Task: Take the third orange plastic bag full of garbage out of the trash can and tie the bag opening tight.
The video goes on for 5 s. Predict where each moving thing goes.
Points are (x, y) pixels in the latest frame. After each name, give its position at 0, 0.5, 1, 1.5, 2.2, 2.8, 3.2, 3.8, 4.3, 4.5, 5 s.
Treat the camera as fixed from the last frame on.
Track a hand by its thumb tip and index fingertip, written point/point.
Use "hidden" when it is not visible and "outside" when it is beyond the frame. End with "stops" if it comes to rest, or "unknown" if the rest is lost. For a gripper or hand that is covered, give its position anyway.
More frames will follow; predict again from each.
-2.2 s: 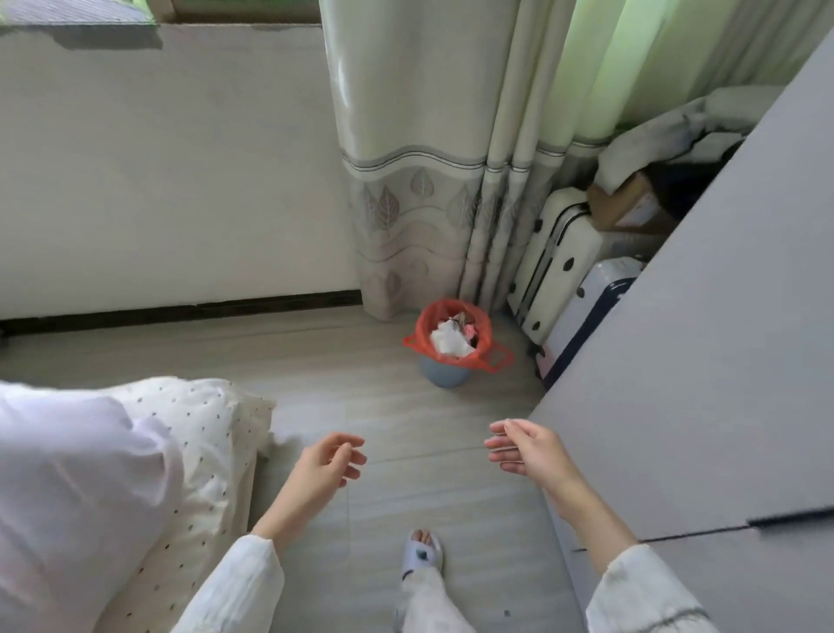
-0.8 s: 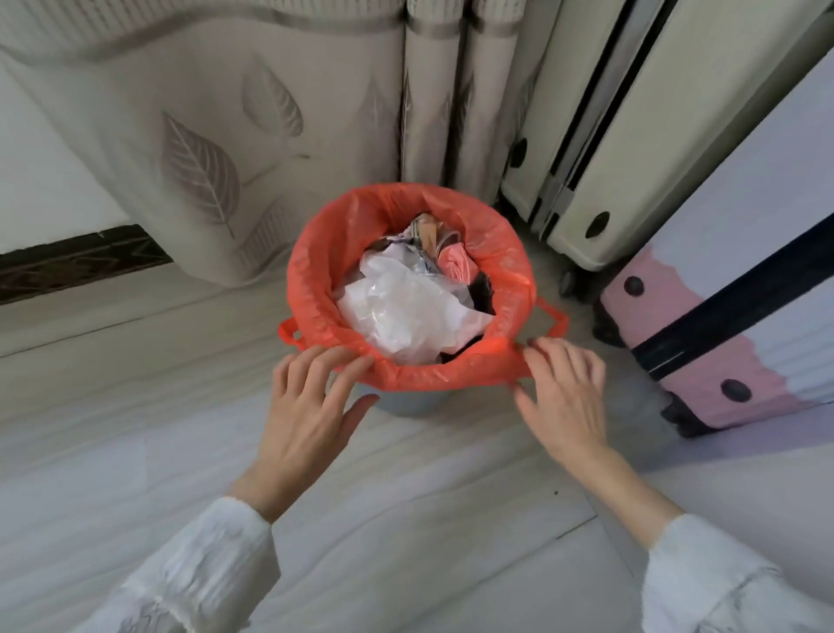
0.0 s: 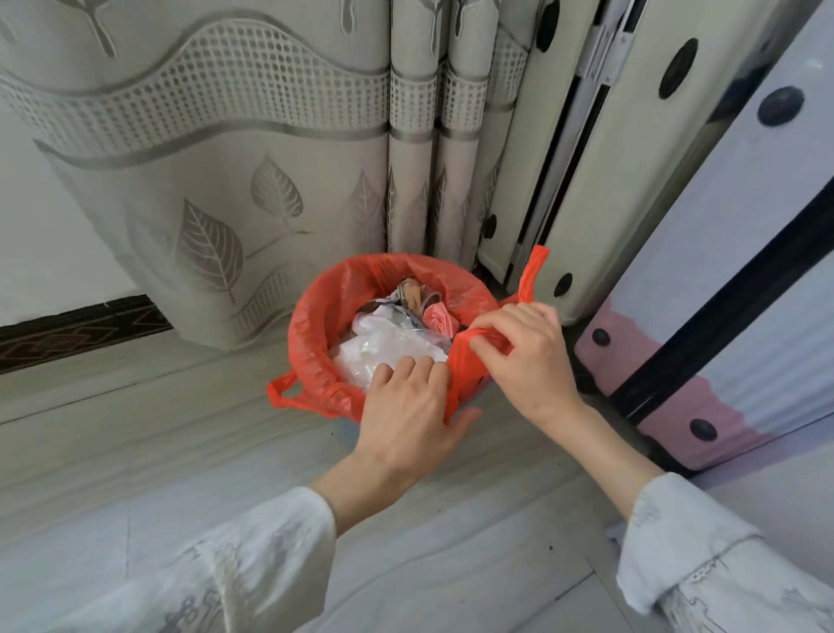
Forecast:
orange plastic garbage bag: (391, 337) (393, 342) (394, 351) (394, 348) (409, 341) (410, 337) (419, 332) (403, 338) (409, 322) stops
left hand: (468, 416)/(431, 402) (415, 429)/(431, 427) (401, 454)/(417, 440) (332, 418)/(341, 409) (325, 435)/(346, 411) (291, 360)/(300, 355) (324, 355)/(332, 319) (230, 304)/(243, 291) (273, 204)/(287, 189) (321, 212)/(260, 148) (318, 153)/(299, 133)
right hand: (471, 330)/(470, 336) (529, 364)/(504, 349) (469, 435)/(462, 392) (499, 402)/(471, 402) (545, 341)/(547, 298) (488, 267)/(490, 286) (477, 182)/(468, 192) (459, 201)/(448, 213) (481, 95)/(466, 131) (473, 145)/(482, 165) (489, 131)/(481, 152)

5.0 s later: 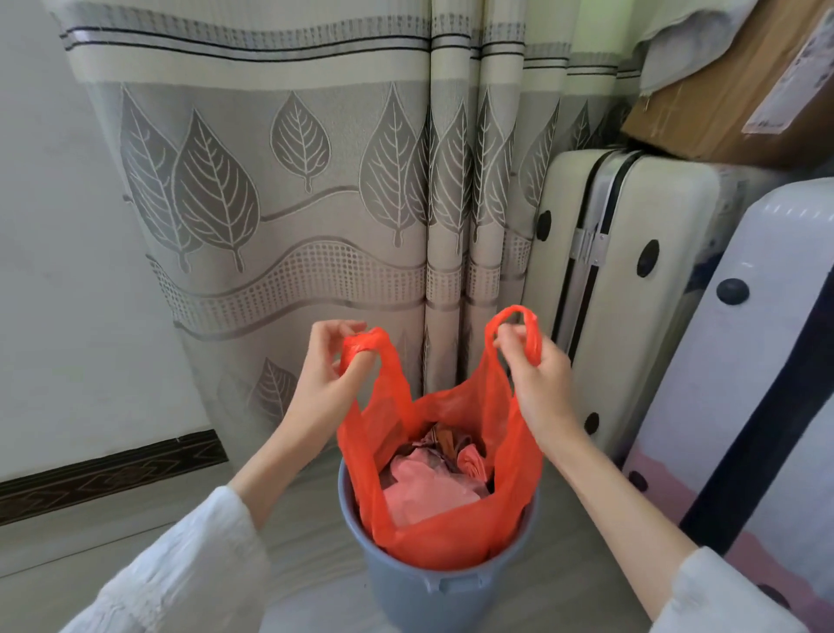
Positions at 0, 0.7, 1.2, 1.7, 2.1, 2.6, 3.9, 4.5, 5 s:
orange plastic garbage bag: (439, 476) (440, 486) (437, 494) (447, 448) (398, 382) (191, 530) outside outside outside
left hand: (378, 346)/(367, 336) (412, 400)/(411, 409) (404, 417)/(420, 418) (381, 348)/(396, 353) (293, 244)/(316, 248) (103, 387)/(119, 392) (244, 592)/(237, 632) (216, 615)/(204, 628) (240, 617)/(232, 626)
right hand: (498, 326)/(494, 340) (472, 393)/(463, 410) (459, 428)/(455, 413) (506, 334)/(483, 350) (452, 234)/(429, 256) (251, 363)/(241, 385) (232, 555)/(226, 610) (236, 599)/(261, 606) (253, 588)/(246, 586)

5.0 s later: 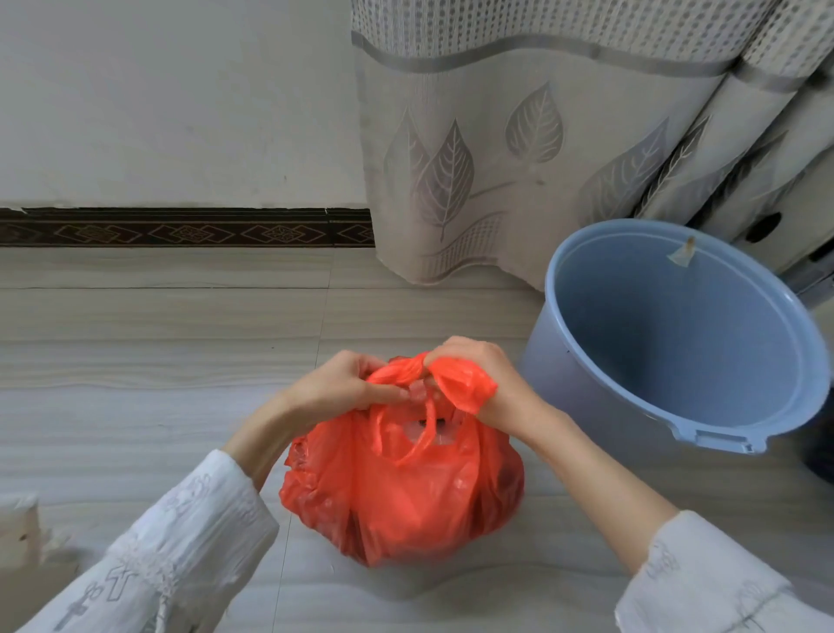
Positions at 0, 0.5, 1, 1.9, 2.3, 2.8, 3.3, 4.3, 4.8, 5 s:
orange plastic garbage bag: (404, 472) (403, 468) (394, 458) (402, 423) (400, 424) (398, 423) (403, 441) (423, 458) (424, 461) (428, 453)
left hand: (411, 398)/(400, 403) (385, 328)/(394, 319) (316, 334)/(312, 320) (291, 342)/(293, 343) (293, 320)/(300, 307) (363, 321)/(384, 337) (330, 309)/(343, 332) (427, 296)/(436, 299) (419, 373)/(404, 408) (427, 367)/(385, 397)
right hand: (427, 378)/(419, 374) (432, 344)/(425, 331) (482, 314)/(484, 374) (490, 388)/(479, 404) (454, 391)/(463, 370) (447, 348)/(428, 361) (432, 360)/(444, 400) (390, 402)/(388, 403) (431, 360)/(433, 411) (446, 359)/(442, 385)

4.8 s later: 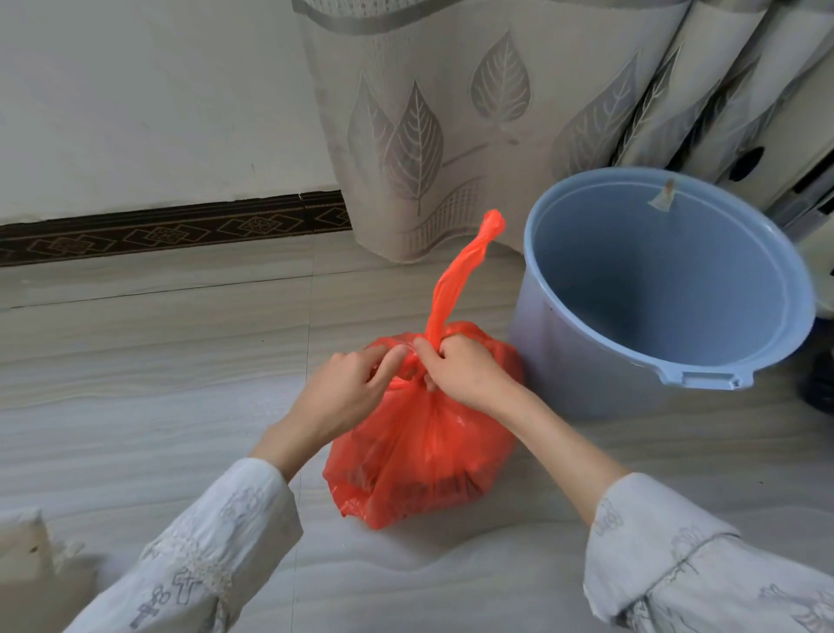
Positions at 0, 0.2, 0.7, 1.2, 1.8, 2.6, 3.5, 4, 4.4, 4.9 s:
left hand: (404, 347)/(393, 384) (409, 340)/(368, 373) (401, 354)/(412, 352) (435, 388)/(437, 382) (428, 370)/(427, 373) (427, 385)/(421, 391) (426, 388)/(425, 392) (420, 378)/(423, 381) (410, 383)/(423, 368) (392, 378)/(382, 385)
right hand: (415, 333)/(422, 383) (431, 331)/(430, 357) (433, 352)/(445, 374) (432, 397)/(430, 395) (440, 366)/(436, 367) (428, 387)/(420, 378) (433, 381)/(443, 391) (438, 382)/(421, 359) (429, 374)/(415, 369) (447, 320)/(431, 338)

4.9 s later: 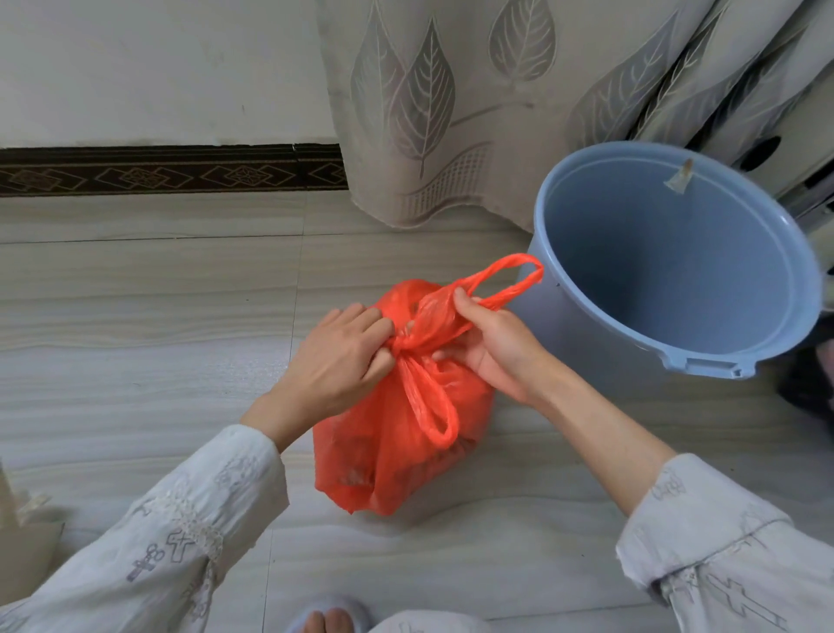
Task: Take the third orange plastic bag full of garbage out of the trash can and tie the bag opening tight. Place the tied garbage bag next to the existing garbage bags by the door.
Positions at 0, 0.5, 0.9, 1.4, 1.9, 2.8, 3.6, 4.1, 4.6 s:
orange plastic garbage bag: (404, 398) (422, 398) hidden hidden hidden hidden hidden hidden hidden
left hand: (387, 345)/(375, 352) (347, 373)/(332, 375) unknown
right hand: (449, 289)/(431, 307) (506, 275)/(518, 294) unknown

